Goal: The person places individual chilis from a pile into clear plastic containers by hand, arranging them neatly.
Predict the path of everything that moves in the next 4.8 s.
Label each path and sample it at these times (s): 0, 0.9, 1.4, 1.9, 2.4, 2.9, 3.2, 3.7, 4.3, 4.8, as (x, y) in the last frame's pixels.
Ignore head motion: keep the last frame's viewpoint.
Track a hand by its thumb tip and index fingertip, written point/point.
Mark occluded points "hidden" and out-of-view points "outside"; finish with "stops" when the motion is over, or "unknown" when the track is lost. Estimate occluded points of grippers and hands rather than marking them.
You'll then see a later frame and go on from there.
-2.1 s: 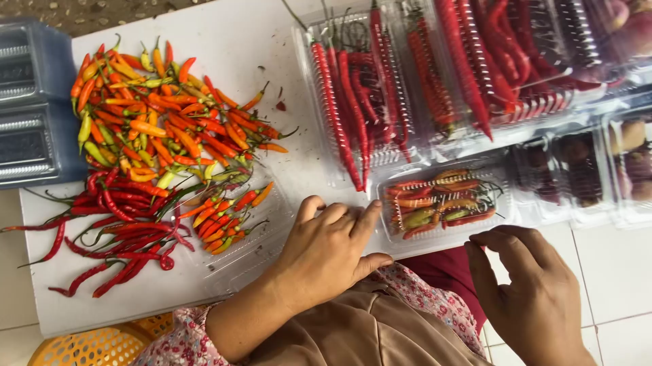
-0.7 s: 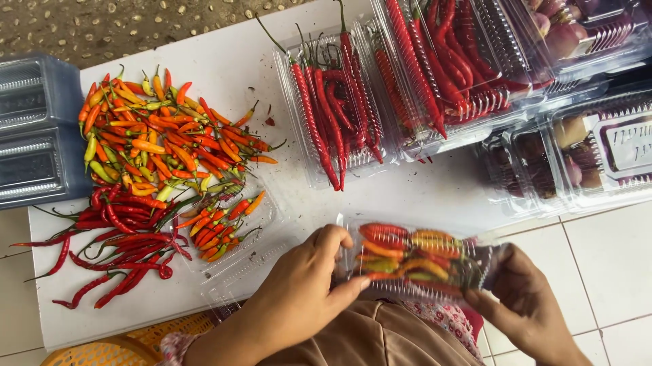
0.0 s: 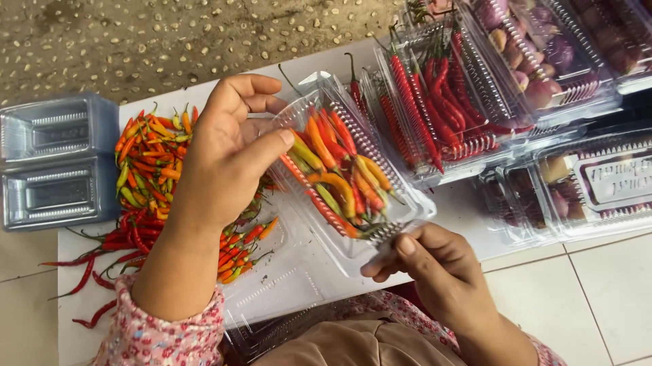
closed clear plastic container of orange and green chilis: (341, 171) (349, 138) (353, 132) (355, 126) stops
left hand: (289, 133)/(281, 94) (328, 89)/(326, 70) (338, 77)/(338, 58) (332, 55)/(315, 20) (255, 172)/(253, 165) (200, 273)/(200, 261) (209, 277)/(210, 268) (205, 273)/(207, 270) (205, 272)/(201, 269) (200, 210)/(195, 207)
right hand: (403, 245)/(393, 256) (400, 204)/(379, 228) (400, 199)/(386, 213) (406, 211)/(405, 229) (332, 281)/(328, 287) (267, 263)/(260, 255) (270, 253)/(268, 249) (271, 246)/(265, 241) (257, 245)/(254, 241) (228, 211)/(224, 199)

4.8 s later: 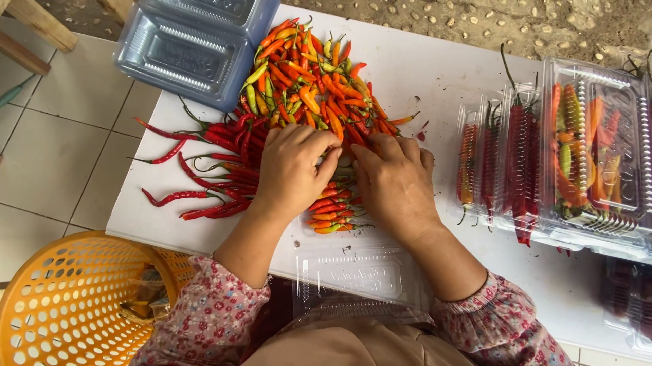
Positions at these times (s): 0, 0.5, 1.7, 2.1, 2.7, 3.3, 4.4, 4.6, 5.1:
orange chili: hidden hidden hidden hidden hidden hidden (343, 131) (340, 136) (360, 191)
left hand: (336, 149)/(337, 143) (338, 159)/(337, 153) (347, 187)/(341, 170) (344, 187)/(341, 172) (343, 189)/(345, 174) (346, 192)/(348, 173) (326, 141)/(340, 122) (326, 152)/(340, 126) (348, 205)/(348, 192)
right hand: (358, 163)/(356, 150) (362, 166)/(357, 153) (355, 169)/(358, 168) (350, 172)/(354, 169) (385, 196)/(381, 186) (377, 195)/(370, 192) (349, 161)/(348, 152) (359, 158)/(355, 148) (364, 199)/(372, 192)

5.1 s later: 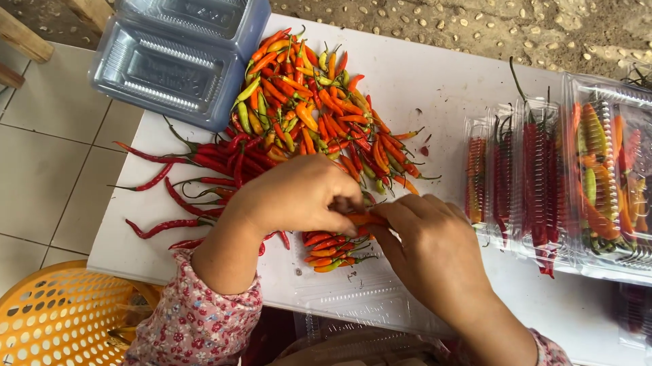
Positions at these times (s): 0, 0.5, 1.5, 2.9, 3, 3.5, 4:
orange chili: (365, 219) (380, 255) stops
left hand: (352, 234)/(352, 220) (355, 255)/(355, 238) (340, 158)/(344, 149) (346, 142)/(353, 120) (325, 140)/(326, 110) (334, 154)/(329, 139) (360, 164)/(370, 152)
right hand: (369, 227)/(377, 219) (396, 254)/(398, 247) (377, 177)/(376, 175) (412, 186)/(397, 162) (408, 185)/(398, 166) (398, 179)/(397, 169) (390, 170)/(391, 158)

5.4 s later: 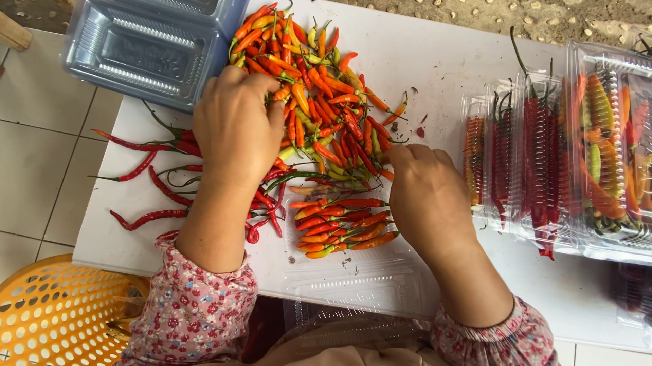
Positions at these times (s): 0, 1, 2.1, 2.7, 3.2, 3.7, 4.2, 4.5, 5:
red-orange chili: hidden (347, 144) (369, 217) (363, 211) (356, 213) hidden hidden hidden hidden
slender orange chili: (280, 95) (294, 93) (342, 187) (354, 186) (371, 199) (366, 198) (365, 204) (366, 210) (363, 211)
left hand: (278, 104)/(274, 83) (285, 97)/(274, 102) (339, 173)/(329, 175) (342, 173)/(337, 178) (373, 198)/(377, 190) (365, 206)/(372, 189) (356, 204)/(361, 201) (355, 201)/(362, 198) (355, 199)/(361, 192)
right hand: (414, 179)/(390, 164) (348, 160)/(343, 153) (371, 228)/(374, 223) (374, 217)/(374, 200) (375, 201)/(384, 189) (375, 206)/(389, 195) (385, 201)/(377, 200) stops

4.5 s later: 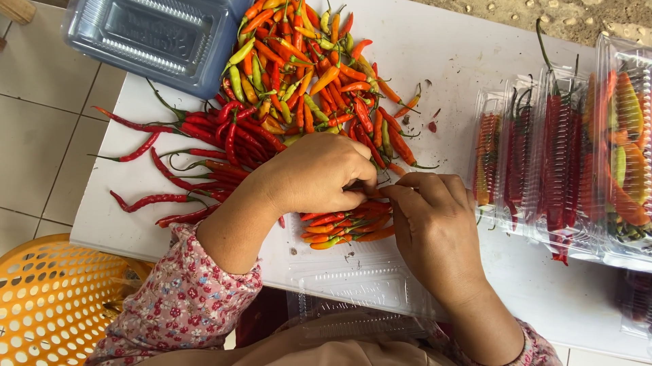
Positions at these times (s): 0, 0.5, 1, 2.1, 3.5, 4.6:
small orange chili: hidden hidden hidden hidden (401, 177) (401, 163)
left hand: (361, 195)/(368, 193) (360, 194)/(367, 186) (365, 176)/(370, 173) (360, 186)/(361, 185) (363, 221)/(359, 208) (364, 162)/(382, 150)
right hand: (395, 197)/(389, 195) (393, 199)/(387, 195) (404, 188)/(391, 176) (380, 166)/(395, 165) (384, 248)/(380, 237) (391, 190)/(396, 166)

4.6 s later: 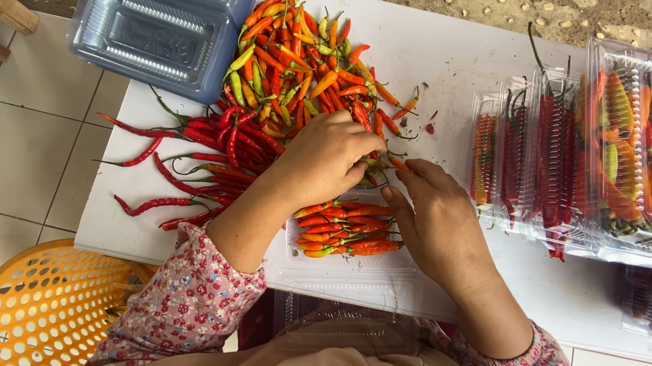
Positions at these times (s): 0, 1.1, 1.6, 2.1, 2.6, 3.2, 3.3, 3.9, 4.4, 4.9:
yellow-green chili: (369, 161) (371, 151) (383, 166) (388, 176) (384, 209) (382, 210) (370, 207) hidden hidden hidden
small orange chili: (398, 164) (364, 227) (370, 236) stops
left hand: (363, 163)/(381, 151) (377, 150)/(390, 146) (383, 167)/(374, 166) (391, 197)/(391, 149) (381, 238)/(375, 196) (359, 212)/(361, 201) (360, 214)/(360, 201) (367, 216)/(360, 208) (365, 209)/(366, 198) (362, 205)/(369, 196)
right hand: (389, 190)/(394, 167) (372, 232)/(369, 230) (415, 196)/(426, 218) (381, 203)/(399, 170) (375, 220)/(396, 202) (375, 212)/(386, 199) (376, 209)/(383, 203) (383, 208)/(384, 203) (381, 205)/(376, 205) (381, 210)/(372, 209)

